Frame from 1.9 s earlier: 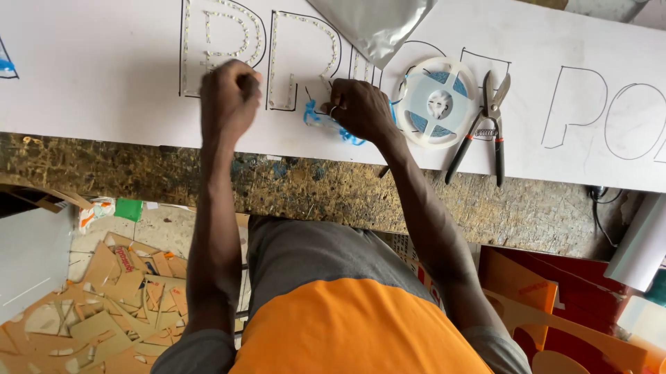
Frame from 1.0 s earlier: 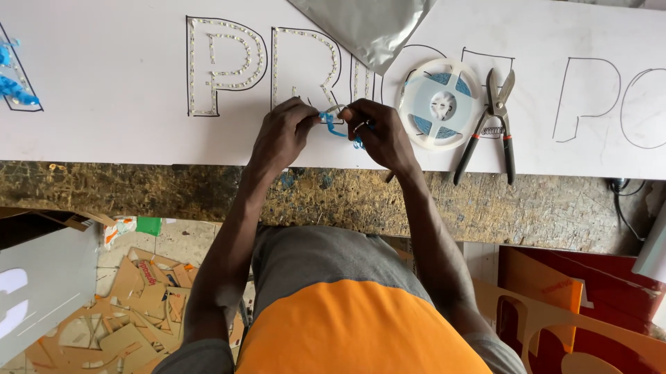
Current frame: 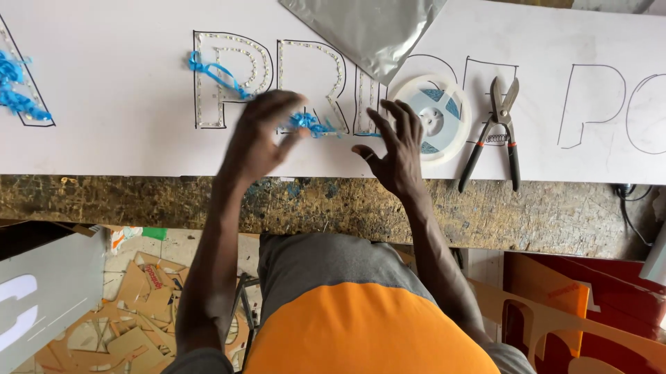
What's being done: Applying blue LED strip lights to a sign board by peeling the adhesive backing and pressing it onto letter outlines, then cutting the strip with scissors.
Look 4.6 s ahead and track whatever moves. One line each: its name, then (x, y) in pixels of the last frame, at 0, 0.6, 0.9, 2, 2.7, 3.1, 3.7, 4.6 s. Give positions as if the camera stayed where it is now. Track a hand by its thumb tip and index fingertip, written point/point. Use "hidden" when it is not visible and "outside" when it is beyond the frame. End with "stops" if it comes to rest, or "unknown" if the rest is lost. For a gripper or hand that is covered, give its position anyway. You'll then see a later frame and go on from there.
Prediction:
white LED strip reel: (431, 119) (437, 82) (287, 15) stops
white LED strip: (335, 131) (335, 99) (310, 96) (302, 102) (301, 122) (265, 104) (295, 105) (302, 95)
tangle of blue backing tape: (304, 122) (291, 105) (281, 113) (265, 116) (251, 99) (207, 75) (246, 64) (246, 64)
left hand: (299, 117)/(299, 91) (278, 83)/(275, 87) (208, 91)/(199, 70) (243, 84)/(243, 89) (279, 122)/(276, 120) (205, 86)/(213, 73) (332, 128)/(321, 127) (326, 125)/(323, 120)
right hand: (352, 145)/(368, 111) (388, 115)/(411, 92) (339, 92)/(340, 78) (328, 131)/(325, 126) (326, 126)/(323, 124) (321, 123)/(318, 123) (319, 121)/(316, 116) (339, 117)/(325, 115)

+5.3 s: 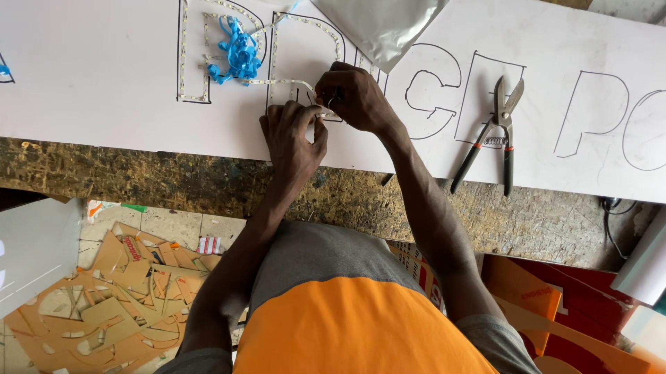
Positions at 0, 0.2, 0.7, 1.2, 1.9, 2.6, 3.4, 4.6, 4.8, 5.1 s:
white LED strip: (293, 82) (291, 81) (291, 80) (292, 79) (296, 80) (299, 78) (295, 76) (282, 67) (283, 63) (290, 63)
left hand: (317, 122)/(320, 112) (321, 119)/(320, 112) (320, 115)/(318, 115) (320, 120)/(321, 118) (310, 107)/(309, 100) (286, 73)/(292, 65) (287, 74)/(282, 69) (275, 57)/(269, 57) (280, 52)/(273, 53) (285, 48)/(279, 51)
right hand: (318, 92)/(318, 102) (316, 95)/(319, 100) (323, 95)/(322, 98) (322, 95)/(318, 96) (324, 93)/(314, 90) (330, 110)/(311, 87) (328, 110)/(309, 83) (320, 108)/(294, 66) (320, 108)/(292, 69) (321, 109)/(294, 72)

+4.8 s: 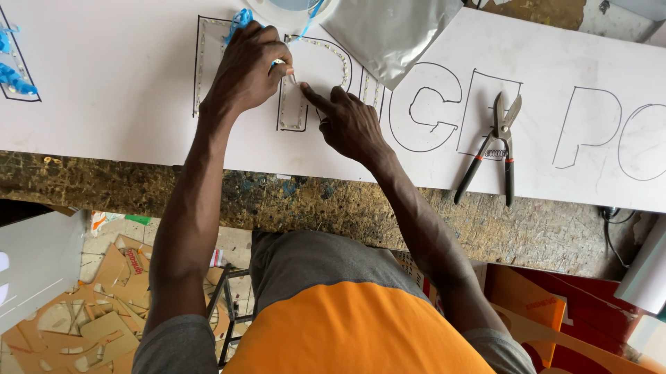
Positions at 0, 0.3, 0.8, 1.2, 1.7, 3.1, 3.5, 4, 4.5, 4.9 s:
white LED strip: (295, 79) (301, 78) (301, 73) (302, 74) (302, 65) (304, 43) (306, 65) (305, 53) (320, 56) (312, 44)
tangle of blue backing tape: (242, 20) (242, 20) (242, 20) (242, 20) (250, 14) hidden outside (258, 20) (333, 19) (407, 18)
left hand: (292, 68)/(285, 70) (296, 65)/(291, 68) (295, 60)/(292, 67) (296, 65)/(297, 68) (302, 53)/(314, 34) unknown
right hand: (329, 121)/(303, 84) (330, 121)/(304, 87) (328, 121)/(299, 81) (327, 117)/(299, 83) (327, 120)/(304, 73) (313, 72)/(309, 45) (308, 37)/(307, 38) (313, 20)/(313, 19) unknown

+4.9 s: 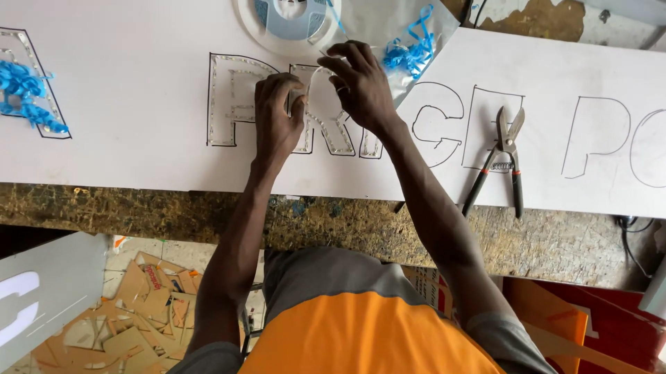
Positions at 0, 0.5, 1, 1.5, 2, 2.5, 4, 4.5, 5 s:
white LED strip: (314, 75) (310, 74) (311, 73) (314, 78) (317, 78) (336, 86) (341, 92) stops
left hand: (302, 100)/(301, 89) (302, 95)/(297, 88) (309, 88)/(304, 86) (298, 82)/(309, 80) (288, 104)/(308, 86) (320, 103)/(323, 80) (332, 101)/(335, 86) (331, 84)/(333, 85) (327, 103)/(340, 89)
right hand: (336, 73)/(324, 58) (330, 59)/(324, 63) (328, 68)/(318, 68) (339, 89)/(321, 80) (350, 84)/(327, 72) (356, 92)/(346, 91) (351, 93)/(350, 89) (349, 106)/(342, 92) (345, 110)/(338, 99)

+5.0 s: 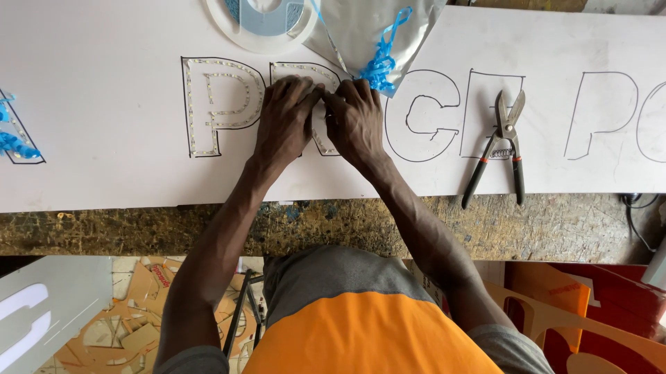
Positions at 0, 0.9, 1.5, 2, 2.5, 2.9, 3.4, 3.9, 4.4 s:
white LED strip: (324, 90) (329, 114) (353, 107) (379, 116) (362, 143) (337, 162) (327, 151) (313, 129) (311, 123)
tangle of blue backing tape: (380, 64) (380, 64) (397, 81) (473, 119) (390, 207) stops
left hand: (312, 106)/(323, 90) (330, 125)/(327, 104) (342, 123)/(333, 119) (345, 121)/(335, 118) (339, 127)/(332, 130) (326, 143)/(329, 135) (328, 132)/(321, 128) (303, 123)/(302, 123) (302, 118)/(300, 122)
right hand: (331, 111)/(323, 99) (340, 134)/(330, 126) (408, 64)/(401, 66) (479, 125)/(478, 116) (446, 172)/(440, 141) (344, 155)/(328, 143) (348, 118)/(324, 99) (344, 128)/(321, 107) (335, 117)/(320, 105)

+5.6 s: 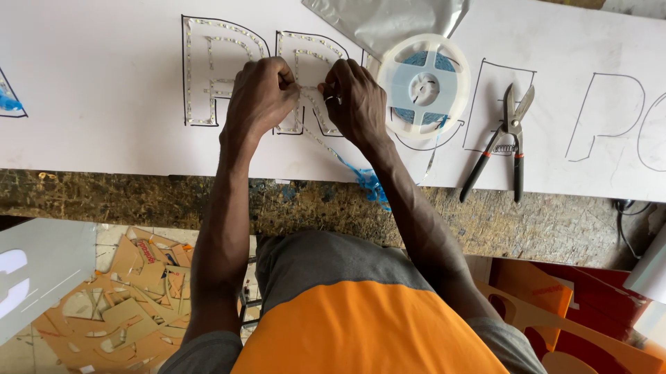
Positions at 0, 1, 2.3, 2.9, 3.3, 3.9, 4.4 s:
black-handled metal snips: (510, 131) (510, 131) (347, 129) (334, 143) (332, 144) (333, 141) (333, 139)
white LED strip: (309, 93) (316, 123) (312, 107) (303, 109) stops
left hand: (295, 91)/(294, 93) (329, 100)/(313, 86) (305, 92)/(309, 98) (309, 91)/(315, 92) (311, 87)/(315, 90) stops
right hand: (324, 89)/(335, 87) (412, 114)/(433, 97) (361, 171)/(344, 158) (346, 173)/(334, 173) (340, 171)/(328, 177) (340, 165)/(334, 172) (340, 165)/(333, 172)

